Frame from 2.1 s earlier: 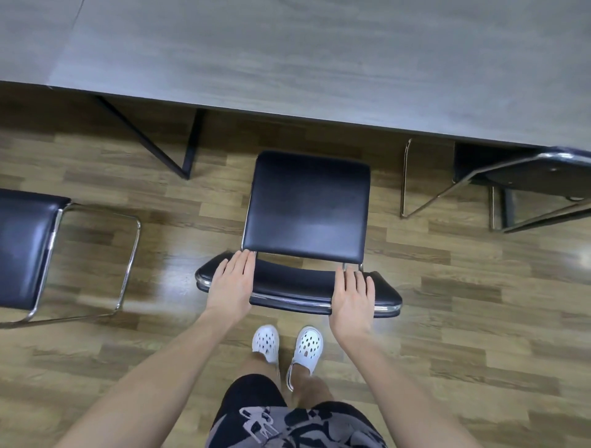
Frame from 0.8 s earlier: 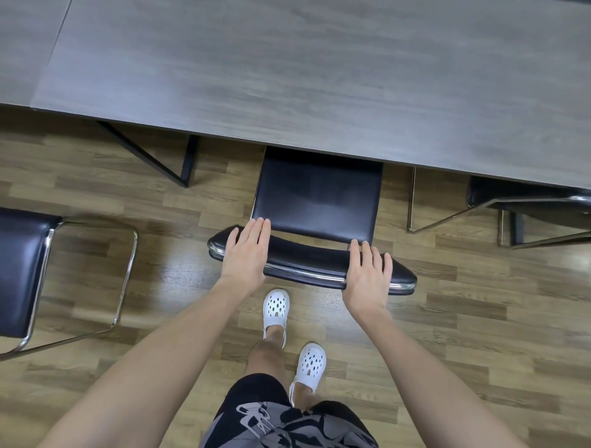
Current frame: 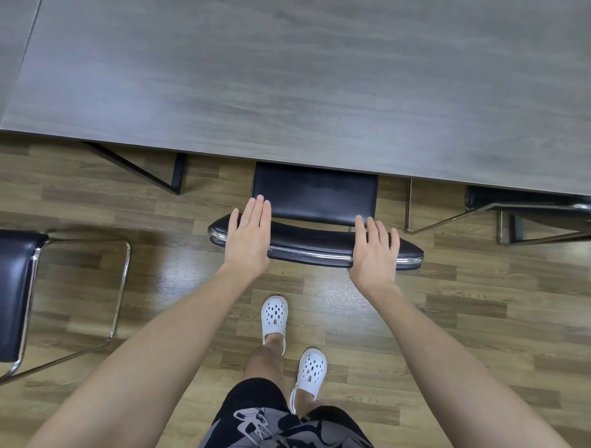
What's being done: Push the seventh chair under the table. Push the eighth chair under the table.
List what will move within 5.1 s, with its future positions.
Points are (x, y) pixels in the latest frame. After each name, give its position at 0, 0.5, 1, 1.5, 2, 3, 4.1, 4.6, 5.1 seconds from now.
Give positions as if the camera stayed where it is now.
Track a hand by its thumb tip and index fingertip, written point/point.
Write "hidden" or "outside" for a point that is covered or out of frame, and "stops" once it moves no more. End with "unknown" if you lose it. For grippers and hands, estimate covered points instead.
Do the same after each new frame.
black padded chair with chrome frame: (317, 209) (319, 203) (324, 199) (326, 196) (330, 194) (342, 155) stops
left hand: (260, 251)/(262, 200) (265, 233)/(269, 177) (264, 210)/(275, 160) (272, 203)/(276, 146) (272, 192)/(279, 133) (274, 294)/(271, 271) (127, 422)/(126, 399) outside/(44, 424) (35, 415)/(41, 393)
right hand: (363, 265)/(363, 219) (367, 243)/(368, 197) (372, 224)/(373, 177) (374, 213)/(375, 161) (368, 202)/(377, 149) (326, 305)/(336, 289) (166, 409)/(178, 380) (71, 437)/(84, 408) (72, 395)/(80, 372)

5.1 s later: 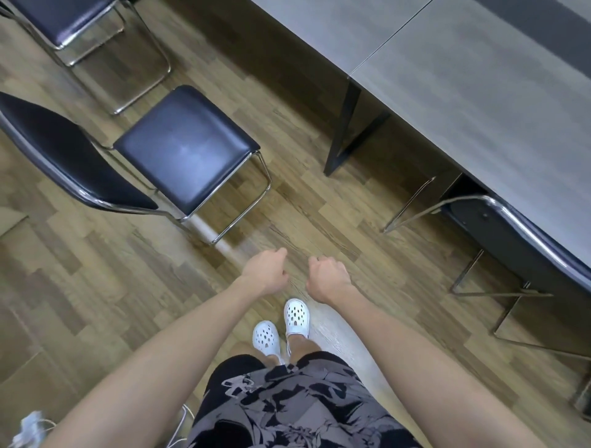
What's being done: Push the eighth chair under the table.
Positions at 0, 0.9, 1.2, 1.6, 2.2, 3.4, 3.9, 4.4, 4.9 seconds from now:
black padded chair with chrome frame: (157, 166) (157, 166) (157, 166) (157, 166) (157, 166) (157, 166) (157, 166) (180, 174) (184, 172)
left hand: (282, 270)/(281, 257) (209, 222)/(215, 214) (190, 218)/(195, 211) (178, 211)/(182, 204) (148, 181)/(151, 176) (68, 143)/(79, 142) (51, 126)/(61, 129) (27, 131)/(45, 129) (24, 147)/(40, 127)
right hand: (309, 274)/(315, 263) (235, 230)/(248, 225) (218, 226)/(230, 220) (214, 221)/(222, 217) (173, 195)/(184, 193) (90, 162)/(106, 173) (73, 139)/(89, 154) (29, 136)/(76, 156) (59, 182)/(78, 167)

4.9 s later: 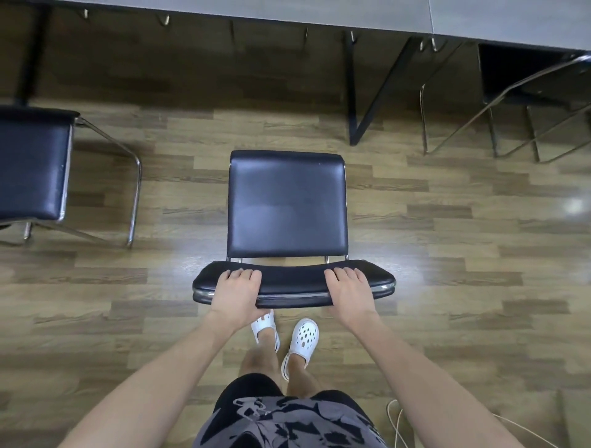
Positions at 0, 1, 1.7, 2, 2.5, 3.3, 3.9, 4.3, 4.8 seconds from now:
black padded chair with chrome frame: (290, 229) (291, 228) (289, 217) (289, 210) (289, 197) (290, 177) (292, 161) (292, 146) (291, 131)
left hand: (272, 307)/(256, 280) (269, 310)/(254, 287) (269, 284)/(254, 265) (268, 275)/(253, 255) (265, 251)/(253, 230) (264, 220)/(255, 199) (273, 192)/(259, 173) (275, 172)/(262, 151) (276, 151)/(264, 132)
right hand: (336, 304)/(331, 280) (353, 308)/(338, 287) (345, 288)/(332, 268) (339, 279)/(330, 257) (340, 256)/(329, 235) (335, 226)/(327, 205) (336, 198)/(329, 179) (339, 174)/(329, 156) (338, 156)/(328, 136)

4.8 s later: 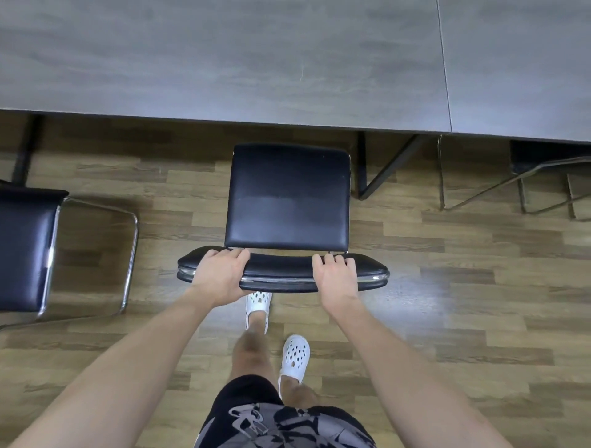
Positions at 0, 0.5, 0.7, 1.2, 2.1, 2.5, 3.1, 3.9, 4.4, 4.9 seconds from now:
black padded chair with chrome frame: (286, 220) (287, 198) (288, 193) (291, 182) (298, 168) (300, 164) (303, 159) (302, 155) (304, 149) (304, 149)
left hand: (258, 286)/(245, 260) (256, 250)/(248, 209) (251, 239)/(244, 186) (254, 211)/(242, 148) (264, 176)/(255, 113) (266, 163)/(257, 100) (270, 154)/(261, 94) (255, 150)/(250, 113) (253, 206)/(251, 188) (226, 268)/(219, 256)
right hand: (332, 290)/(320, 263) (331, 255)/(320, 215) (333, 241)/(321, 196) (340, 208)/(326, 163) (342, 170)/(329, 125) (331, 171)/(329, 116) (325, 162)/(328, 108) (321, 162)/(324, 122) (292, 215)/(294, 200) (252, 262)/(255, 248)

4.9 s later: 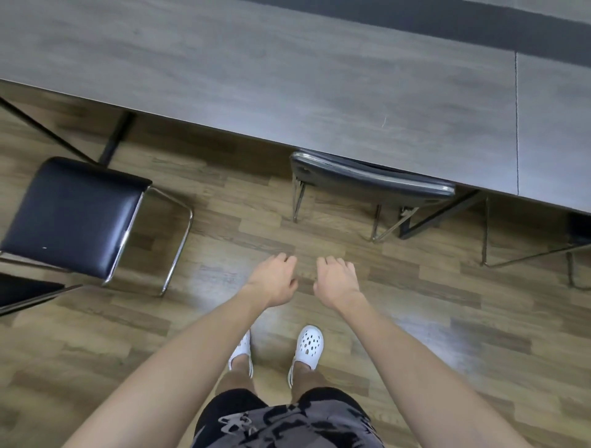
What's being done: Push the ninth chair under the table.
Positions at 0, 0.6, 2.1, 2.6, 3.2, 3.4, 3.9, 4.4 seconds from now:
left hand: (296, 278)/(290, 266) (202, 294)/(203, 283) (123, 271)/(133, 261) (47, 276)/(65, 267) (30, 288)/(49, 278) (21, 285)/(37, 276) outside outside
right hand: (318, 278)/(321, 265) (234, 303)/(238, 291) (169, 281)/(175, 268) (86, 286)/(99, 274) (65, 298)/(83, 283) (66, 301)/(84, 285) (27, 285)/(48, 273) outside

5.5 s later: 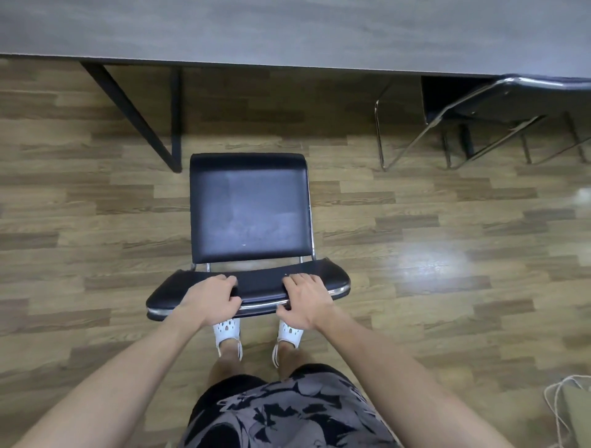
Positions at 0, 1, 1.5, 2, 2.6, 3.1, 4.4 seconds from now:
black padded chair with chrome frame: (251, 236) (255, 235) (254, 235) (252, 234) (252, 234) (249, 229) (260, 185)
left hand: (234, 296)/(234, 289) (215, 317)/(216, 293) (210, 312)/(218, 285) (205, 303)/(215, 275) (204, 306)/(213, 280) (192, 302)/(203, 278) (209, 223)/(216, 208)
right hand: (280, 304)/(287, 287) (294, 312)/(286, 291) (301, 321)/(289, 292) (299, 320)/(286, 286) (299, 319)/(285, 287) (291, 310)/(279, 282) (294, 241)/(285, 220)

